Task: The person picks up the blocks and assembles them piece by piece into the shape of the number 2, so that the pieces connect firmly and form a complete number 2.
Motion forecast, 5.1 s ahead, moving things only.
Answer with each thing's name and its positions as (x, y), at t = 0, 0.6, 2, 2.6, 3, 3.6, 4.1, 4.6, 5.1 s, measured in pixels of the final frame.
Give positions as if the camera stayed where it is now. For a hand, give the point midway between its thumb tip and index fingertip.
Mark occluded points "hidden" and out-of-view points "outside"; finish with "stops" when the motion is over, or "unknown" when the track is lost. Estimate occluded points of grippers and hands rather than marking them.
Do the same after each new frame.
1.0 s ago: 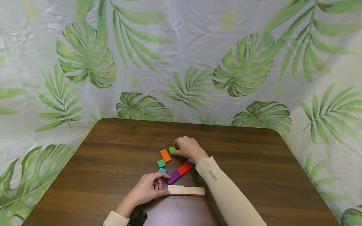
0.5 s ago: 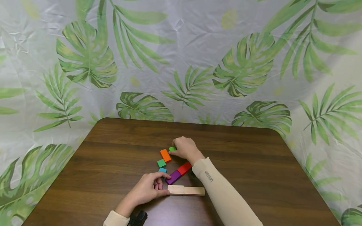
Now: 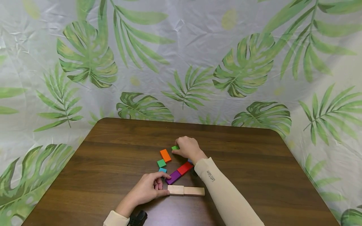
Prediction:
lime green square block: (175, 149) (181, 148) (187, 150) stops
right hand: (177, 149) (182, 147) (189, 149) (189, 150) (190, 150) (189, 150) (189, 151) (189, 150) (179, 152)

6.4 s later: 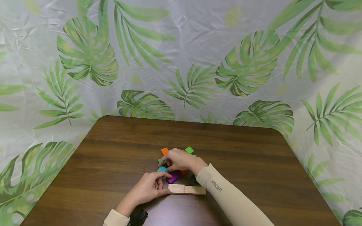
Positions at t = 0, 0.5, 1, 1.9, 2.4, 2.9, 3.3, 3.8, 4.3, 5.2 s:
teal square block: (162, 169) (166, 159) (166, 156) (183, 143) (185, 143) (182, 143) (176, 145) (179, 146) stops
orange rectangular block: (165, 151) (170, 144) (172, 143) (176, 146) (176, 146) (175, 147) (170, 149) stops
green square block: (161, 161) (169, 152) (170, 150) (170, 150) (170, 150) (169, 150) (166, 154) stops
right hand: (165, 168) (169, 158) (171, 155) (186, 144) (188, 143) (185, 144) stops

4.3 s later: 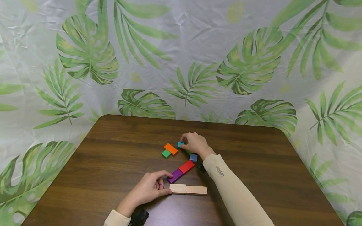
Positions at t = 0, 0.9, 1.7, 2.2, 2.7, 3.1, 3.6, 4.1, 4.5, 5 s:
right hand: (183, 145) (184, 145) (185, 145) (185, 145) (179, 146) (176, 150) (174, 151) (174, 149) (175, 148) (177, 146)

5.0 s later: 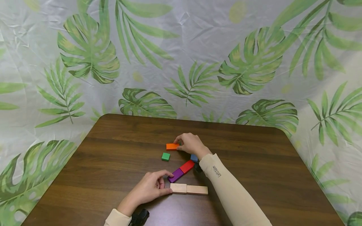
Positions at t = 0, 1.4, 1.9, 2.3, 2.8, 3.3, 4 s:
right hand: (178, 146) (172, 152) (169, 155) (166, 154) (166, 151) stops

